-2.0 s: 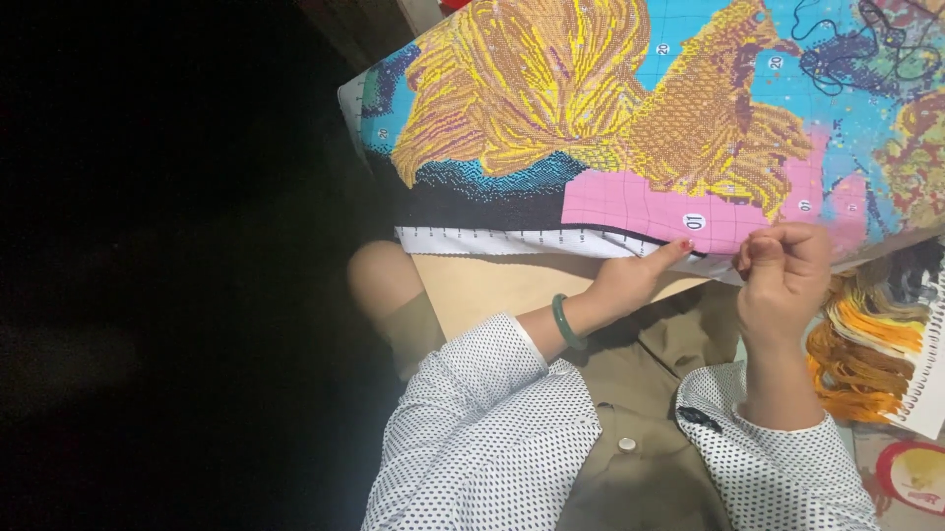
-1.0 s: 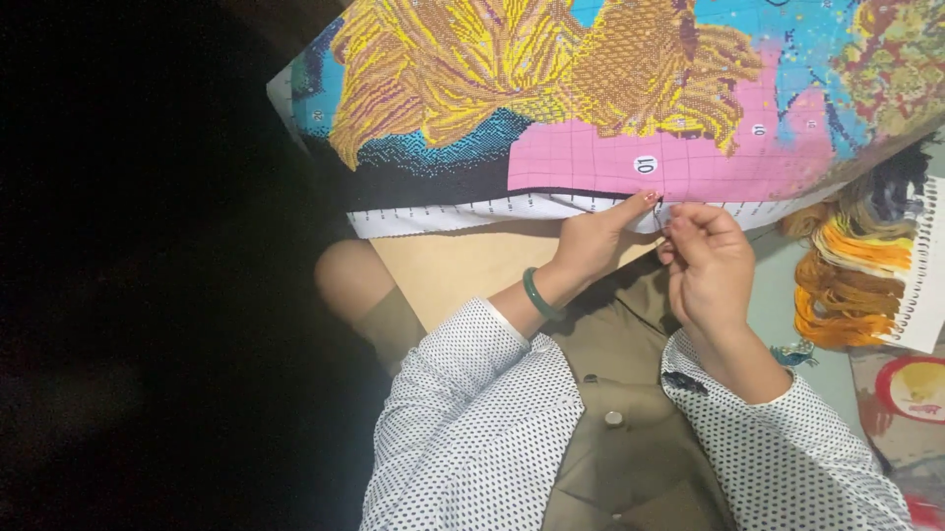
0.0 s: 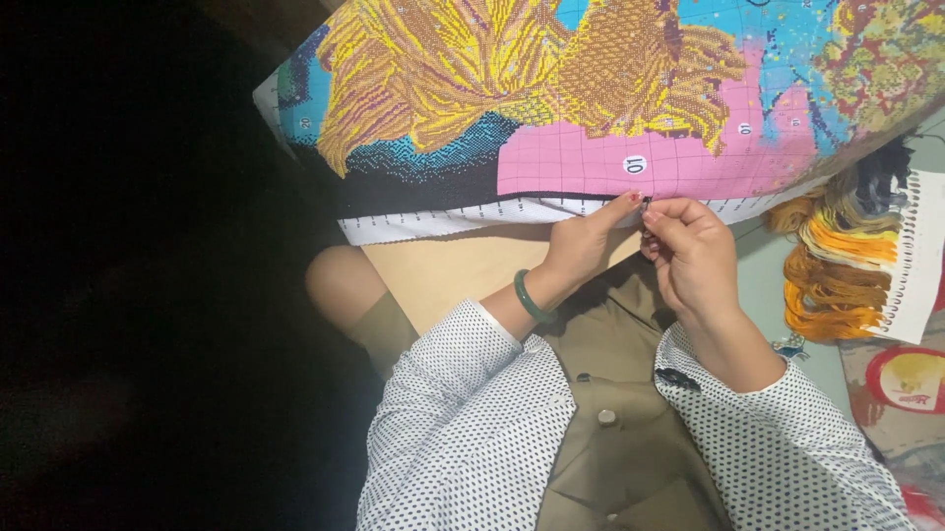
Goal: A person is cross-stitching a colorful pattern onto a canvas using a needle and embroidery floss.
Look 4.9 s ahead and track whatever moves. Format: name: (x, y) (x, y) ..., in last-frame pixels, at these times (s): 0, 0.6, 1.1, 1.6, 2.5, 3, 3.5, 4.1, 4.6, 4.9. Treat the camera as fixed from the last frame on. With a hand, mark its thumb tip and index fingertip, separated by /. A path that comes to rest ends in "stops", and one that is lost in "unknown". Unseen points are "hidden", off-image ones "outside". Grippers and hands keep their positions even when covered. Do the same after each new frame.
needle with black floss: (645, 208) (646, 209) (637, 211) (653, 206) (685, 194) (676, 209) (650, 213) stops
left hand: (647, 192)/(630, 213) (648, 192)/(635, 212) (636, 191)/(626, 201) (641, 209)/(628, 220) (633, 209)/(637, 205) (633, 205)/(633, 204) (648, 200)/(628, 218) (646, 195)/(625, 217) (645, 199)/(627, 219) (644, 202)/(629, 210)
right hand: (646, 214)/(650, 209) (648, 212)/(651, 209) (639, 208)/(641, 210) (652, 201)/(678, 193) (706, 170)/(701, 174) (688, 205)/(685, 201) (658, 209)/(662, 207) (644, 208)/(649, 208) stops

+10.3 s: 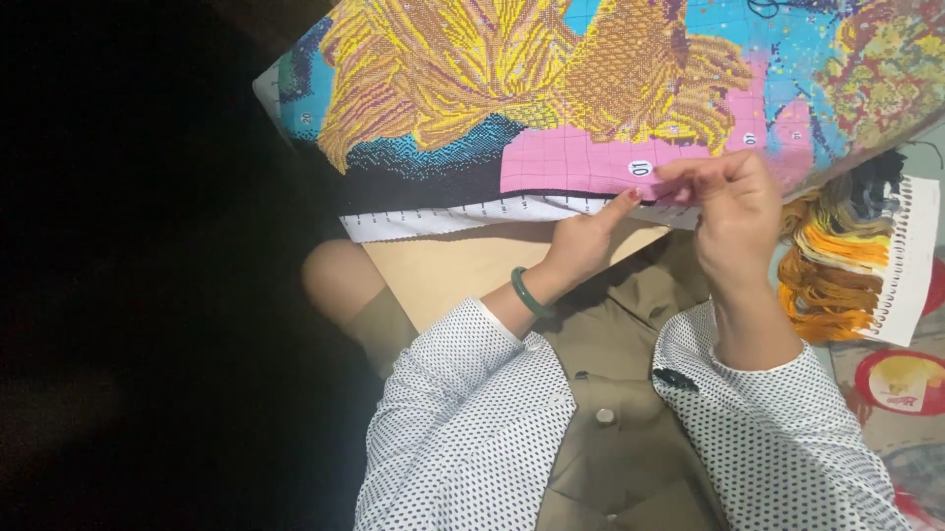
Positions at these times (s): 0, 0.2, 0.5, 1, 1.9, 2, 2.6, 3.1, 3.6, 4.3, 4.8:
colorful goldfish cross-stitch canvas: (592, 97) (588, 98) (586, 105) (576, 101) stops
needle with black floss: (659, 192) (664, 197) (668, 195) (645, 205) stops
left hand: (614, 227)/(634, 191) (621, 216)/(633, 191) (630, 198)/(634, 208) (623, 195)/(625, 198) (622, 199)/(603, 238) (619, 200)/(618, 216) (623, 201)/(619, 207) (616, 230)/(608, 219) (621, 227)/(605, 230) (625, 227)/(604, 238) (621, 229)/(605, 229)
right hand: (703, 161)/(695, 172) (708, 161)/(706, 178) (683, 167)/(683, 187) (673, 201)/(653, 199) (659, 199)/(652, 205) (655, 203)/(651, 204) (649, 198)/(649, 205) (651, 202)/(654, 210) (645, 208)/(649, 210) (646, 206)/(652, 214) (653, 206)/(648, 208)

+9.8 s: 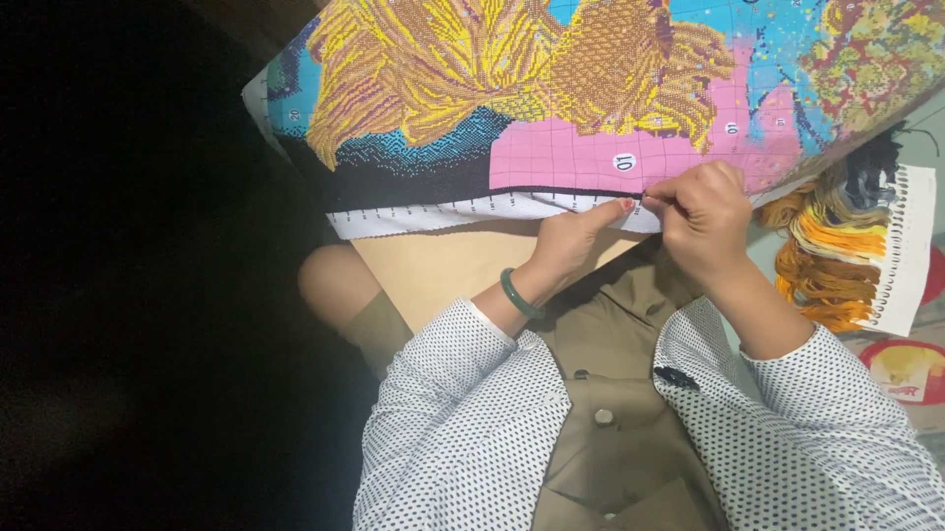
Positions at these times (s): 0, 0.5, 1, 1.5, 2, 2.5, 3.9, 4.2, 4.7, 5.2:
left hand: (631, 208)/(612, 217) (624, 218)/(607, 214) (626, 211)/(609, 218) (632, 198)/(616, 210) (640, 200)/(624, 206) (633, 208)/(615, 194) (640, 197)/(620, 209) (637, 198)/(613, 210) (639, 200)/(618, 207) (638, 206)/(623, 205)
right hand: (645, 190)/(652, 196) (659, 187)/(652, 200) (649, 190)/(651, 198) (648, 186)/(652, 193) (645, 187)/(653, 192) (648, 188)/(650, 191) (668, 182)/(656, 190) (672, 186)/(657, 194) (667, 183)/(658, 195) (666, 182)/(659, 197)

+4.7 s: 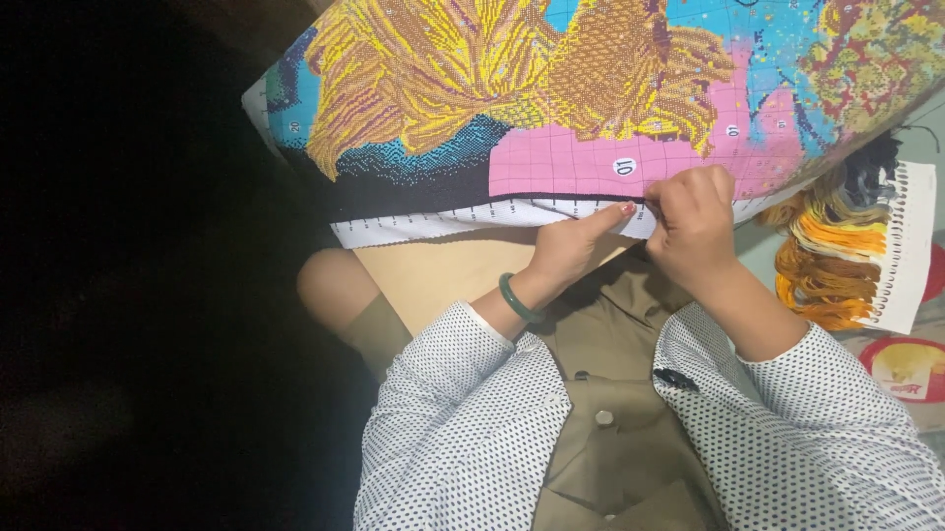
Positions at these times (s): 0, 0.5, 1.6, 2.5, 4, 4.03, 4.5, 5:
colorful goldfish cross-stitch canvas: (577, 94) (578, 95) (584, 88) (583, 84) (580, 89) (580, 88) (573, 87) (562, 74)
needle with black floss: (647, 198) (646, 198) (658, 196) (654, 189) (647, 193) (647, 193) (620, 201) (605, 190)
left hand: (633, 206)/(613, 214) (632, 212)/(618, 212) (617, 217)/(614, 200) (617, 205)/(621, 194) (633, 194)/(623, 208) (633, 194)/(622, 208) (608, 216)/(616, 212) (639, 226)/(621, 216)
right hand: (661, 189)/(652, 201) (660, 188)/(653, 203) (658, 189)/(671, 199) (657, 214)/(663, 187) (626, 249)/(654, 192) (625, 248)/(652, 191) (629, 197)/(618, 197) (618, 186)/(616, 191)

